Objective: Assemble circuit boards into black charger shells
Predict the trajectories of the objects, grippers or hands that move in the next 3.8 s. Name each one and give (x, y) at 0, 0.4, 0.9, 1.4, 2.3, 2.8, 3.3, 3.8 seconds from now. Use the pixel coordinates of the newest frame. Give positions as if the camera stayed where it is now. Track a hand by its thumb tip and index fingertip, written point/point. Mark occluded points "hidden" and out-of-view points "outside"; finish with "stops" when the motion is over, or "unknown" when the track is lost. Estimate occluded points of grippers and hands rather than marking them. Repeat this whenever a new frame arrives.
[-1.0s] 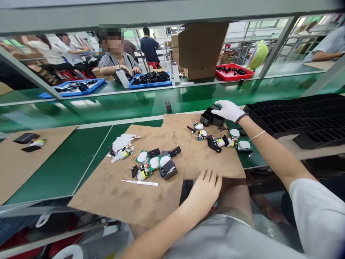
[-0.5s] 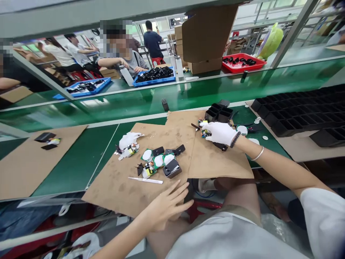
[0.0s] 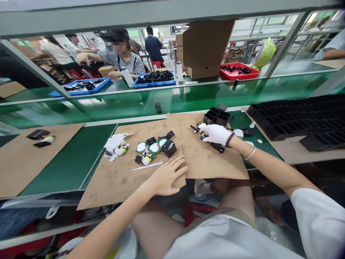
black charger shell: (223, 119) (221, 121) (190, 159) (198, 159) (197, 160) (196, 165) (188, 175) (188, 174)
circuit board with plug cover: (204, 135) (204, 135) (204, 135) (202, 133) (207, 142) (216, 156) (205, 170) (206, 171)
left hand: (179, 189)/(187, 170) (169, 188)/(183, 167) (195, 163)/(191, 152) (203, 168)/(193, 153) (203, 168)/(198, 150) (205, 172)/(197, 153) (195, 179)/(197, 158) (194, 179)/(196, 159)
right hand: (204, 140)/(200, 131) (221, 120)/(222, 118) (199, 158)/(194, 158) (204, 137)/(200, 129) (211, 139)/(208, 135) (216, 167)/(219, 152) (209, 180)/(206, 178) (211, 179)/(204, 177)

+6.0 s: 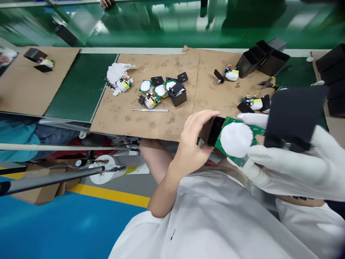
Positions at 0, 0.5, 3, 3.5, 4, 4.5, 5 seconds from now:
left hand: (215, 136)/(219, 115) (212, 136)/(222, 115) (217, 143)/(225, 120) stops

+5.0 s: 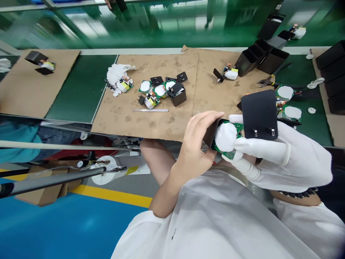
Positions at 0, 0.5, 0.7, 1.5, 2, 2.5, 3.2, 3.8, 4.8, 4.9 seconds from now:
black charger shell: (211, 134) (209, 130) (209, 131) (210, 133) (212, 132) (217, 123) (218, 120) (224, 113) (229, 110) (240, 115)
circuit board with plug cover: (226, 137) (221, 133) (222, 132) (224, 134) (224, 133) (219, 123) (220, 119) (225, 109) (231, 108) (245, 114)
circuit board with plug cover: (299, 32) (299, 32) (299, 32) (299, 32) (299, 32) (299, 32) (299, 32) (299, 32) (190, 33) (192, 29)
left hand: (213, 140)/(226, 117) (212, 137)/(222, 116) (212, 136)/(222, 116) (216, 136)/(225, 117) (215, 137)/(225, 118) (225, 135)/(218, 111) (228, 130)/(219, 110) (224, 118)/(217, 103) (197, 37)/(185, 35) (197, 34)/(186, 31)
right hand: (238, 148)/(222, 142) (228, 141)/(218, 138) (229, 141)/(222, 140) (233, 146)/(223, 140) (232, 144)/(225, 140) (238, 116)/(230, 100) (226, 114)/(217, 107) (226, 109)/(227, 99) (231, 117)/(227, 112) (234, 117)/(231, 109)

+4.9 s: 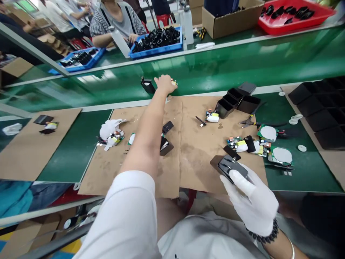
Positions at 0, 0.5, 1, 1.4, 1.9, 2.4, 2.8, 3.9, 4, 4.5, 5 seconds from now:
black charger shell: (225, 167) (217, 169) (219, 170) (220, 173) (219, 169) (219, 171) (219, 168) (219, 173) (219, 175) (216, 173) (215, 175)
circuit board with plug cover: (230, 166) (219, 166) (221, 167) (221, 170) (220, 167) (219, 168) (221, 166) (221, 173) (221, 174) (217, 170) (216, 172)
circuit board with plug cover: (173, 84) (197, 142) (206, 149) stops
left hand: (179, 85)/(169, 83) (203, 144)/(198, 127) (218, 178)/(214, 151) (226, 182)/(216, 162) (228, 176)/(224, 162) (230, 177)/(226, 163) (229, 179)/(226, 161) (222, 188)/(217, 158) (221, 189)/(217, 159) (224, 177)/(218, 166) (222, 181)/(218, 164)
right hand: (219, 169)/(215, 160) (217, 176)/(215, 165) (216, 176)/(222, 156) (218, 180)/(226, 159) (221, 178)/(224, 158) (220, 178)/(223, 157) (220, 177)/(223, 157) (219, 186)/(218, 165) (221, 187)/(217, 168) (224, 178)/(218, 175) (222, 178)/(217, 177)

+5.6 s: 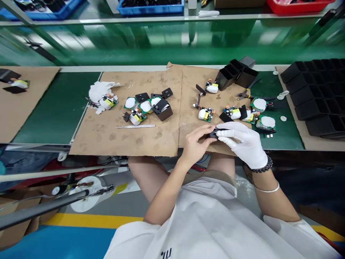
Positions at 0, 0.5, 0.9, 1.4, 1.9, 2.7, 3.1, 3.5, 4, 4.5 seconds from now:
black charger shell: (213, 135) (218, 134) (231, 131) (225, 135) (228, 137) hidden (214, 32) (189, 42) stops
circuit board with plug cover: (215, 133) (219, 134) (234, 132) (222, 134) (223, 132) hidden hidden hidden hidden hidden
black charger shell: (224, 78) (224, 78) (224, 78) (224, 78) (224, 78) (224, 78) (224, 78) (225, 77) (198, 120) (190, 132)
left hand: (217, 137)/(216, 131) (217, 139)/(217, 132) (213, 133)/(208, 121) (228, 142)/(219, 123) (196, 125)/(198, 125) (195, 131)/(199, 128) (198, 128)/(200, 134) (200, 128)/(200, 133) (206, 135)/(191, 113) (199, 141)/(186, 123)
right hand: (220, 137)/(215, 135) (217, 142)/(214, 132) (223, 140)/(224, 132) (218, 138)/(217, 130) (218, 139)/(226, 125) (219, 115)/(217, 112) (213, 48)/(216, 39) (224, 77)/(229, 76) (201, 130)/(204, 130) (203, 114)/(197, 105)

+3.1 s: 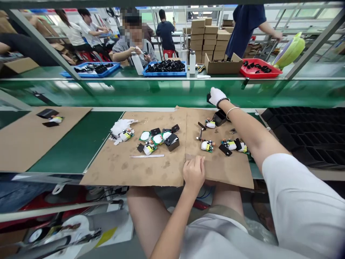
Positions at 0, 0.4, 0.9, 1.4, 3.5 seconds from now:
black charger shell: (210, 98) (197, 108) stops
circuit board with plug cover: (207, 146) (207, 146) (207, 144) (206, 143) (216, 184)
black charger shell: (219, 118) (219, 118) (201, 152) (195, 162) (196, 187)
left hand: (202, 157)/(203, 163) (203, 157)/(204, 162) (209, 164)/(196, 145) (203, 170)/(191, 154) (221, 202)/(201, 171)
right hand: (209, 99)/(210, 94) (219, 118)/(222, 116) (205, 160)/(207, 159) (205, 146)/(199, 138) (213, 206)/(223, 191)

